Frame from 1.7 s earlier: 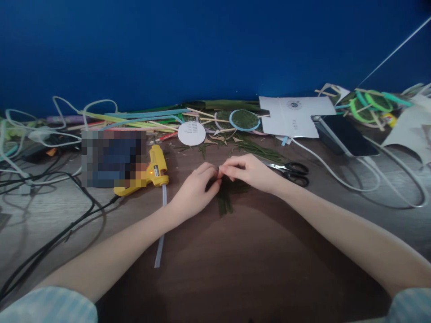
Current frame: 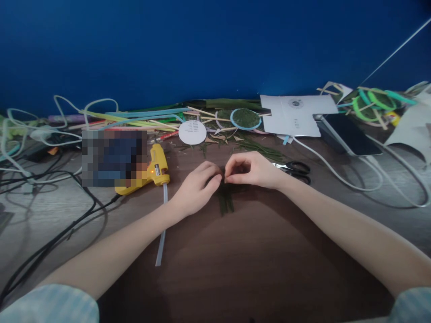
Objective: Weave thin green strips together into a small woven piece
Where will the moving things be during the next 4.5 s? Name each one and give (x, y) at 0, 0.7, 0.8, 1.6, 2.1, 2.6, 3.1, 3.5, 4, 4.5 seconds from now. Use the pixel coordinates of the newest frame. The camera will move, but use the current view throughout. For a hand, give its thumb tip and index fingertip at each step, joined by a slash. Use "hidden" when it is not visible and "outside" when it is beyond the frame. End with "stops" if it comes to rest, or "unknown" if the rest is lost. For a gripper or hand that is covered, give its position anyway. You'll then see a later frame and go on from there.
left hand: (220, 176)/(223, 183) (211, 176)/(219, 173) (210, 177)/(217, 173) (214, 178)/(222, 181) (225, 182)/(224, 182) (219, 179)/(221, 182) stops
right hand: (227, 182)/(228, 178) (228, 178)/(234, 174) (228, 178)/(234, 174) (236, 179)/(245, 178) (223, 176)/(226, 180) (229, 179)/(227, 169) (228, 183)/(227, 171) (228, 182)/(229, 173) (231, 179)/(227, 171) (231, 179)/(229, 173)

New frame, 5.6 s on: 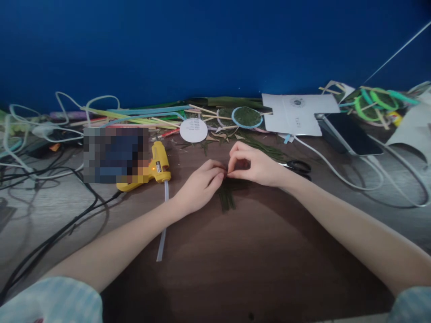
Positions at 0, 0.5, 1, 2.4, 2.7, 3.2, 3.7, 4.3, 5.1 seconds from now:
left hand: (222, 173)/(228, 180) (220, 184)/(226, 174) (220, 184)/(225, 176) (221, 184)/(226, 168) (221, 184)/(226, 168) (220, 184)/(224, 172) (220, 184)/(225, 173) (220, 184)/(223, 172) (221, 184)/(223, 176)
right hand: (229, 176)/(233, 175) (238, 172)/(227, 164) (229, 178)/(232, 177) (229, 173)/(227, 169) (228, 172)/(228, 170) (229, 172)/(231, 171) (231, 174)/(231, 174) (229, 173)/(230, 171) (229, 173)/(227, 169)

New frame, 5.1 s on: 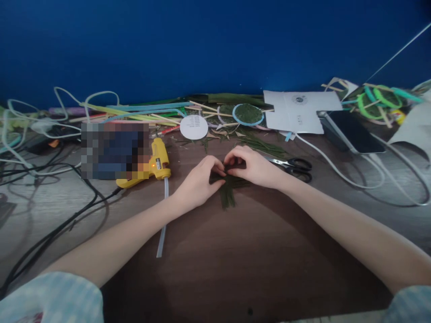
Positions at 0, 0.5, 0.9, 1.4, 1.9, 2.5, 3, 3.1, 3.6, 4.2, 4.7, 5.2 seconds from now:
right hand: (229, 171)/(227, 167) (230, 173)/(228, 169) (233, 177)/(228, 168) (232, 180)/(229, 169) (232, 181)/(229, 169) (231, 183)/(229, 170) (233, 187)/(233, 182) (232, 187)/(233, 182) (233, 184)/(233, 182) (230, 179)/(222, 183) (229, 179)/(223, 185) (230, 178)/(223, 187)

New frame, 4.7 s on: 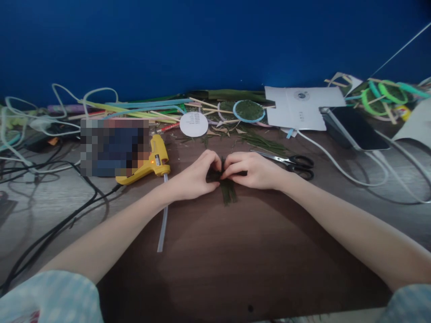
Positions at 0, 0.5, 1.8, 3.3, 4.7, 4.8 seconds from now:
left hand: (216, 182)/(217, 172) (216, 182)/(218, 173) (217, 183)/(219, 174) (200, 164)/(214, 161) (219, 184)/(219, 162) (218, 183)/(218, 163)
right hand: (230, 176)/(223, 182) (231, 176)/(223, 185) (233, 177)/(224, 190) (264, 138)/(266, 137) (243, 151)/(240, 150) (243, 151)/(240, 150)

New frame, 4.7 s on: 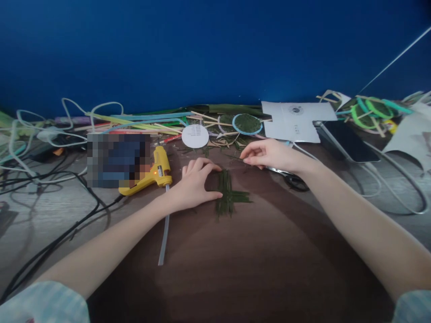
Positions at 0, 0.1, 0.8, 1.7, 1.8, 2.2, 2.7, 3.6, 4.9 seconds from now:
thin green leaf strip: (236, 158) (235, 159) (230, 176) (228, 189) (228, 189) (229, 190) (227, 190) (218, 184) (217, 184)
left hand: (220, 194)/(220, 172) (220, 193)/(220, 173) (219, 193)/(217, 177) (219, 194)/(222, 176) (219, 195)/(223, 177) (219, 194)/(224, 179) (219, 194)/(220, 185) (220, 186)/(221, 191) (219, 186)/(219, 192)
right hand: (243, 162)/(241, 161) (243, 162)/(241, 161) (236, 179)/(238, 178) (239, 193)/(244, 191) (239, 193)/(244, 190) (240, 192)/(244, 191) (239, 192)/(243, 190) (230, 172)/(229, 169) (229, 175)/(231, 174)

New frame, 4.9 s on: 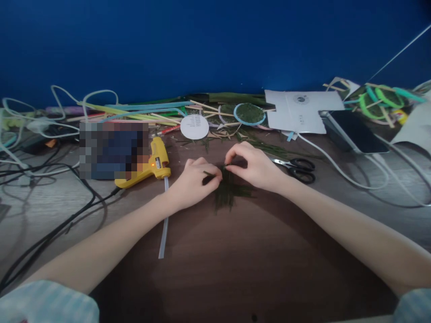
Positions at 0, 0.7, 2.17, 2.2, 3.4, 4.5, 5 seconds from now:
left hand: (219, 178)/(219, 184) (219, 177)/(217, 185) (217, 184)/(221, 173) (217, 185)/(221, 173) (218, 185)/(223, 179) (221, 180)/(223, 183) (221, 180)/(223, 183)
right hand: (229, 167)/(231, 166) (229, 179)/(229, 176) (231, 180)/(232, 174) (231, 181)/(233, 175) (234, 181)/(233, 175) (237, 164)/(233, 162) (234, 163)/(232, 162)

